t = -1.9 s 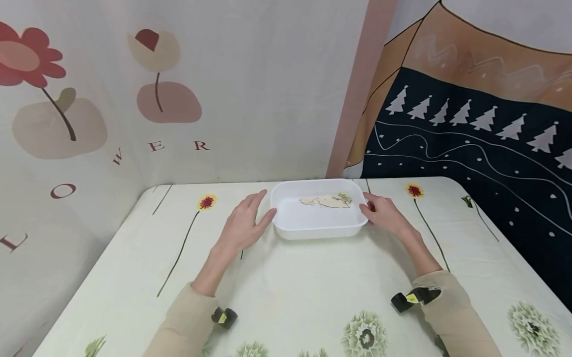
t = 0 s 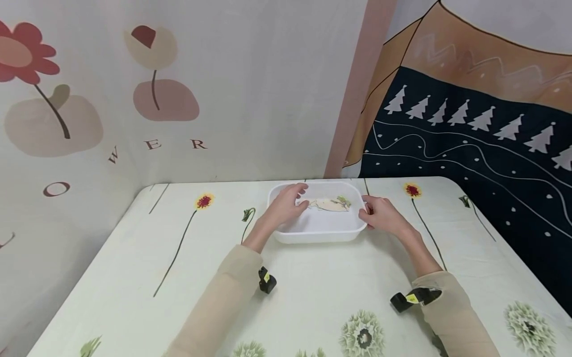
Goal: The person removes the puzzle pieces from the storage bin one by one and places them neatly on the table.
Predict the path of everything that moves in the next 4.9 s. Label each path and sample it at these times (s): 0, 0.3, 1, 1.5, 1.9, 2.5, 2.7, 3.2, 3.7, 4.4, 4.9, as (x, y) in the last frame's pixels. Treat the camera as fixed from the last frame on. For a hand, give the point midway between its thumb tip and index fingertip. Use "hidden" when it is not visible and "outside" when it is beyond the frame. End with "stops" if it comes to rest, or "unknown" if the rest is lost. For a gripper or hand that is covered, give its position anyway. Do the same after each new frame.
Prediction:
pale yellow puzzle piece: (307, 201) (307, 201) (310, 203) (308, 202) (310, 200) (307, 190) (305, 189) (292, 186) (270, 188) (255, 193) (250, 208)
left hand: (300, 195) (300, 197) (298, 208) (297, 205) (300, 201) (299, 192) (297, 191) (283, 190) (261, 190) (246, 194) (239, 208)

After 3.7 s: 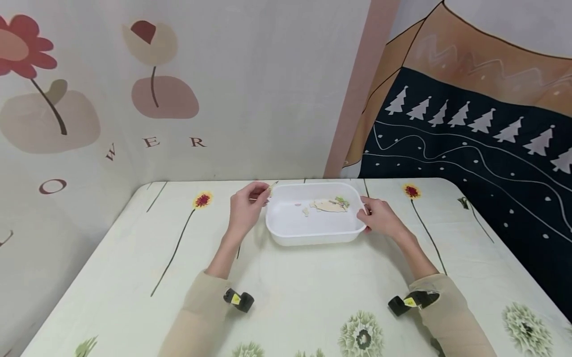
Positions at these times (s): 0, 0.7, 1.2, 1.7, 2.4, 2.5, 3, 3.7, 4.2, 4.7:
pale yellow puzzle piece: (271, 187) (255, 192) (250, 207) (248, 214) stops
left hand: (261, 189) (246, 193) (238, 208) (236, 213) (230, 214) (230, 212) (237, 199) (255, 193) (274, 198) (287, 199)

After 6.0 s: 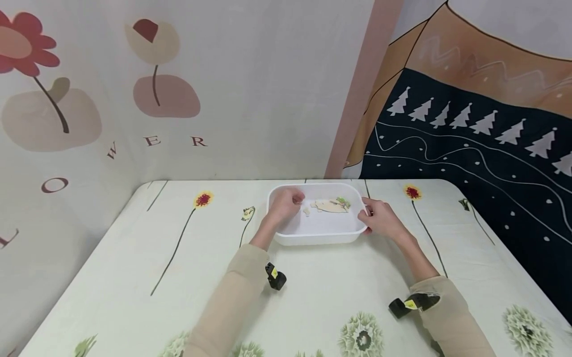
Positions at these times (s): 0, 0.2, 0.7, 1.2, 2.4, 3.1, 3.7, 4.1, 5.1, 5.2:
tiny peach-pink puzzle piece: (300, 203) (301, 203) (303, 208) (305, 215) (303, 196) (279, 196) (247, 204) (237, 214) (233, 217) (233, 217)
left hand: (292, 203) (292, 205) (294, 211) (298, 217) (295, 195) (270, 196) (238, 204) (228, 211) (221, 217) (221, 217)

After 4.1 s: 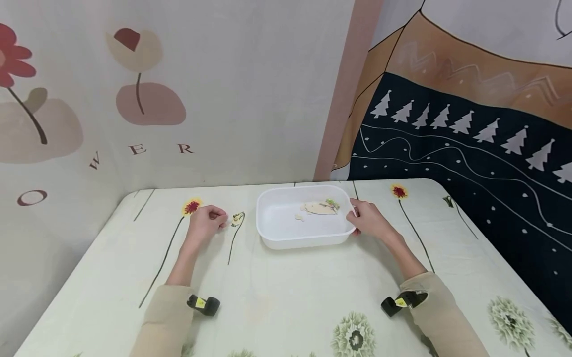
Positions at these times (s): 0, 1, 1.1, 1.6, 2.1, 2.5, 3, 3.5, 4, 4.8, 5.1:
left hand: (217, 217) (210, 223) (210, 223) (207, 220) (212, 208) (227, 203) (249, 205) (270, 210) (282, 212) (295, 208) (295, 210)

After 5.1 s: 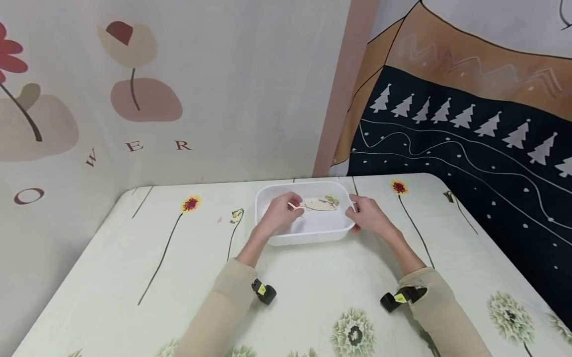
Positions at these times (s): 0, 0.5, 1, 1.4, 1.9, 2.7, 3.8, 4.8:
small pink and cream puzzle piece: (299, 215) (300, 216) (300, 221) (305, 218) (305, 212) (301, 202) (269, 199) (237, 200)
left hand: (294, 206) (292, 216) (290, 222) (298, 220) (299, 213) (293, 200) (262, 197) (228, 196)

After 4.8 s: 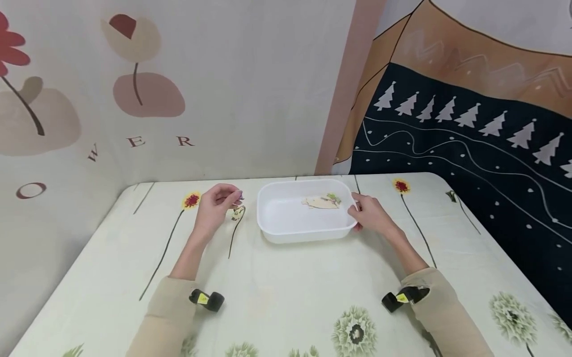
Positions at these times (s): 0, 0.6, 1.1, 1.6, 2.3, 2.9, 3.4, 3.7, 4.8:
small pink and cream puzzle piece: (240, 197) (217, 201) (211, 209) (212, 212) (208, 213) (204, 212) (203, 214) (203, 214) hidden
left hand: (231, 193) (209, 194) (200, 208) (199, 213) (196, 215) (193, 212) (190, 209) (193, 209) (209, 197)

